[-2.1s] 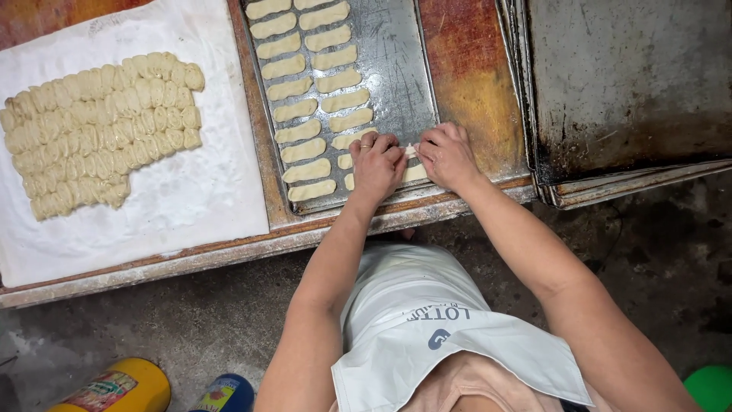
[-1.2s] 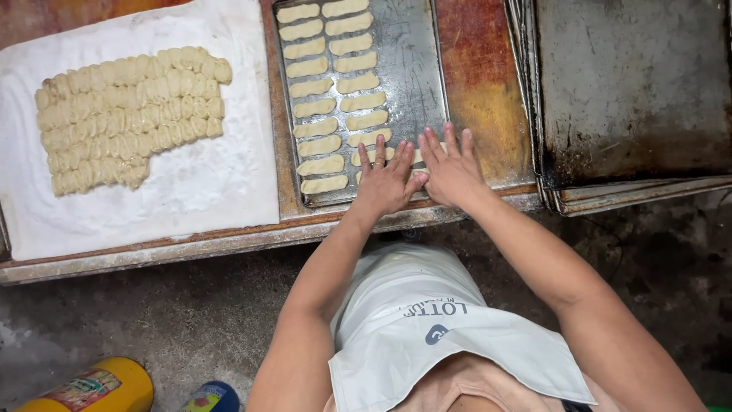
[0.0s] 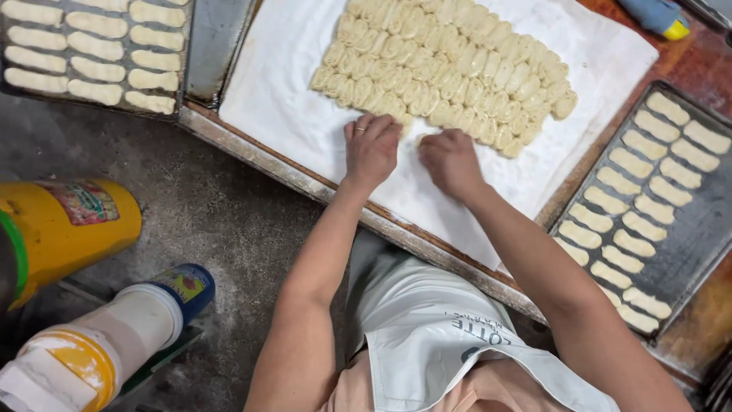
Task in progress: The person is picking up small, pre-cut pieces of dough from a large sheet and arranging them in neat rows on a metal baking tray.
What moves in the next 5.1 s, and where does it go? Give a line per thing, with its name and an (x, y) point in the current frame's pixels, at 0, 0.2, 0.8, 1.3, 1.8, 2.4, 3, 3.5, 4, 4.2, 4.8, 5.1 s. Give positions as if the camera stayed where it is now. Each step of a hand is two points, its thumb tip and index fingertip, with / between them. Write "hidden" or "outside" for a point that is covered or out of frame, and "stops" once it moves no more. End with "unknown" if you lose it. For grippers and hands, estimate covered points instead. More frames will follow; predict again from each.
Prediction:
dough strip: (424, 141) (469, 148) (649, 280) (636, 276) (659, 287) stops
dough strip: hidden hidden hidden hidden hidden hidden hidden (402, 137) (618, 219) (678, 261) (641, 261) (652, 264)
left hand: (399, 133)/(401, 129) (429, 138)/(432, 128) (645, 280)/(651, 270) (642, 288)/(649, 276) (673, 310)/(675, 278) (668, 312)/(665, 269) (440, 163)/(436, 154) (377, 129)/(379, 129) (541, 177)/(545, 170) (626, 237)/(630, 230) (647, 272)/(653, 262) (662, 274)/(661, 261)
right hand: (419, 155)/(418, 151) (476, 158)/(474, 148) (673, 287)/(671, 280) (636, 281)/(636, 278) (638, 308)/(665, 279) (645, 305)/(666, 278) (485, 194)/(486, 182) (406, 155)/(407, 151) (633, 224)/(636, 222) (688, 266)/(689, 264) (648, 267)/(649, 262) (660, 277)/(662, 267)

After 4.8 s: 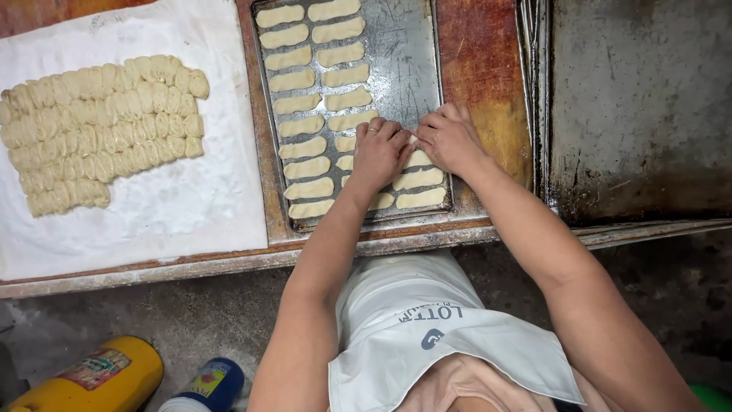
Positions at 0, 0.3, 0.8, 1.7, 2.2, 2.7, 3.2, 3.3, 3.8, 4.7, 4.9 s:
dough strip: hidden hidden hidden hidden (130, 201) (325, 120) (414, 113) (413, 115) (411, 114) (405, 111) (405, 111)
left hand: (412, 148)/(409, 136) (411, 144)/(407, 132) (429, 164)/(410, 129) (104, 204)/(90, 200) (85, 200)/(92, 196) (215, 146)/(215, 139) (409, 131)/(405, 111) (410, 125)/(407, 110) (426, 141)/(413, 108) (191, 163)/(177, 153) (82, 199)/(76, 194)
right hand: (417, 142)/(419, 136) (420, 145)/(421, 135) (419, 166)/(426, 125) (150, 195)/(146, 191) (135, 215)/(131, 213) (318, 125)/(326, 115) (426, 119)/(428, 102) (414, 117)/(416, 110) (407, 147)/(410, 110) (225, 167)/(224, 160) (117, 199)/(108, 192)

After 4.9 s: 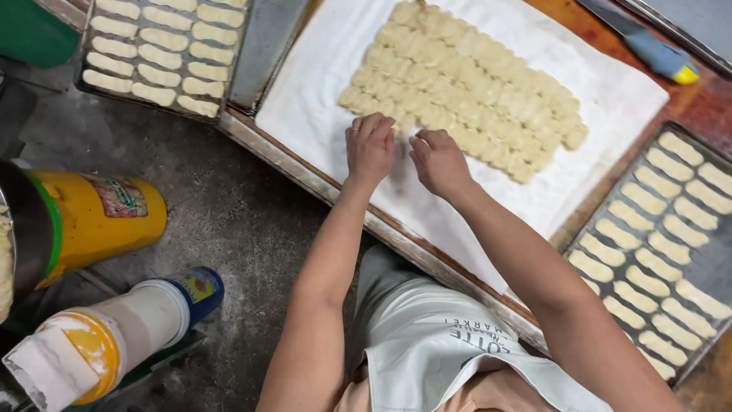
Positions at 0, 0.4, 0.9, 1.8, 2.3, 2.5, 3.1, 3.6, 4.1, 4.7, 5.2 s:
dough strip: hidden (423, 130) (545, 183) (679, 270) (710, 281) (710, 279) (709, 270) stops
dough strip: hidden hidden hidden hidden hidden hidden hidden hidden hidden (386, 111) (409, 152)
left hand: (392, 132)/(392, 124) (385, 124)/(385, 124) (496, 153)/(500, 146) (699, 279)/(700, 270) outside/(725, 279) outside/(724, 279) (605, 224)/(600, 200) (502, 210)/(501, 201) (415, 131)/(418, 129) (379, 115)/(382, 107) (381, 110)/(387, 103)
right hand: (413, 154)/(412, 143) (428, 129)/(425, 127) (563, 188)/(565, 183) (699, 280)/(692, 279) (704, 311)/(729, 282) (707, 307)/(724, 284) (613, 228)/(615, 213) (484, 222)/(478, 217) (424, 200)/(428, 198) (386, 125)/(390, 117) (406, 161)/(407, 158)

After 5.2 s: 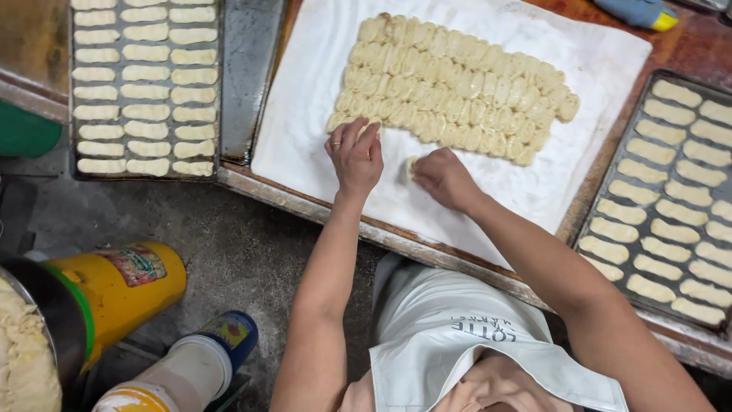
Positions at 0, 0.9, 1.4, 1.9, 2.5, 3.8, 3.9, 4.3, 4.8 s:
dough strip: (412, 168) outside outside outside outside stops
dough strip: hidden hidden hidden hidden hidden (436, 162) (491, 152) outside (726, 171)
left hand: (375, 136)/(379, 127) outside outside outside (639, 177)/(623, 180) (423, 143)/(425, 135) (477, 139)/(484, 129) (725, 170)/(725, 164) outside
right hand: (411, 178)/(411, 174) outside outside outside (656, 189)/(655, 190) (438, 166)/(438, 161) (507, 154)/(505, 148) outside outside

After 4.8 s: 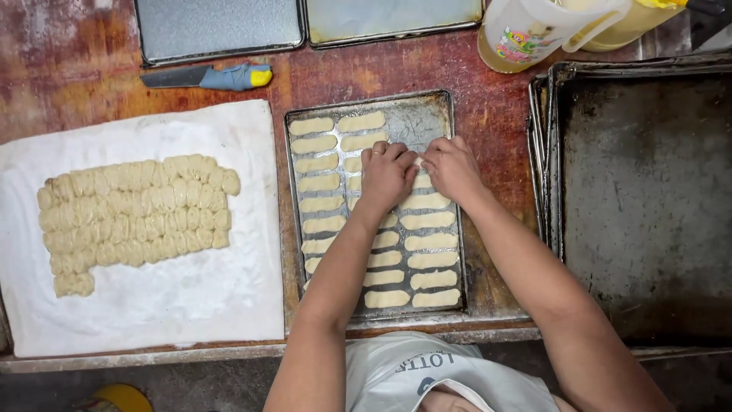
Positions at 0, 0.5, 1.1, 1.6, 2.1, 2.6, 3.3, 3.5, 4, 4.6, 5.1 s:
dough strip: hidden hidden hidden hidden (95, 271) (128, 259) (427, 164) (430, 139) (420, 141) (427, 141) (426, 136)
left hand: (415, 170)/(415, 158) (443, 181)/(426, 151) (408, 196)/(392, 159) (143, 279)/(132, 278) (66, 291)/(69, 288) (94, 274)/(77, 259) (426, 175)/(423, 161) (429, 144)/(428, 134) (417, 146)/(416, 137) (439, 166)/(422, 135) (309, 205)/(297, 183)
right hand: (426, 165)/(428, 165) (429, 190)/(425, 158) (411, 187)/(414, 146) (188, 274)/(182, 268) (105, 282)/(105, 277) (118, 258)/(114, 252) (435, 171)/(432, 155) (436, 142)/(435, 128) (428, 144)/(430, 141) (425, 165)/(437, 135) (317, 208)/(302, 179)

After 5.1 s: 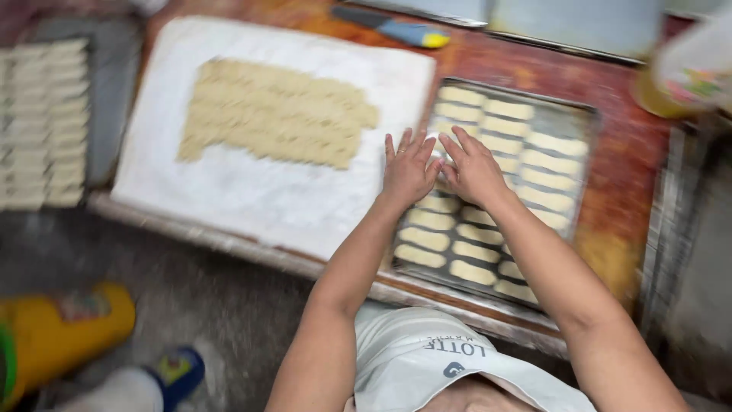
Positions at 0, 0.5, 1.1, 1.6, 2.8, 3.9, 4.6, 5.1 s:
dough strip: hidden (192, 158) (204, 166) (485, 147) (568, 124) (561, 127) stops
dough strip: (186, 152) (186, 152) (188, 163) (194, 154) (194, 154) (194, 154) (222, 148) (469, 146)
left hand: (441, 161)/(434, 139) (190, 167)/(186, 161) (188, 171)/(192, 172) (400, 142)/(394, 129) (581, 140)/(576, 116) (307, 151)/(288, 126) (227, 155)/(228, 152) (465, 151)/(470, 136)
right hand: (445, 166)/(443, 136) (211, 171)/(209, 163) (201, 169)/(203, 165) (487, 146)/(487, 139) (563, 142)/(569, 119) (320, 162)/(304, 129) (222, 150)/(216, 132) (476, 147)/(476, 136)

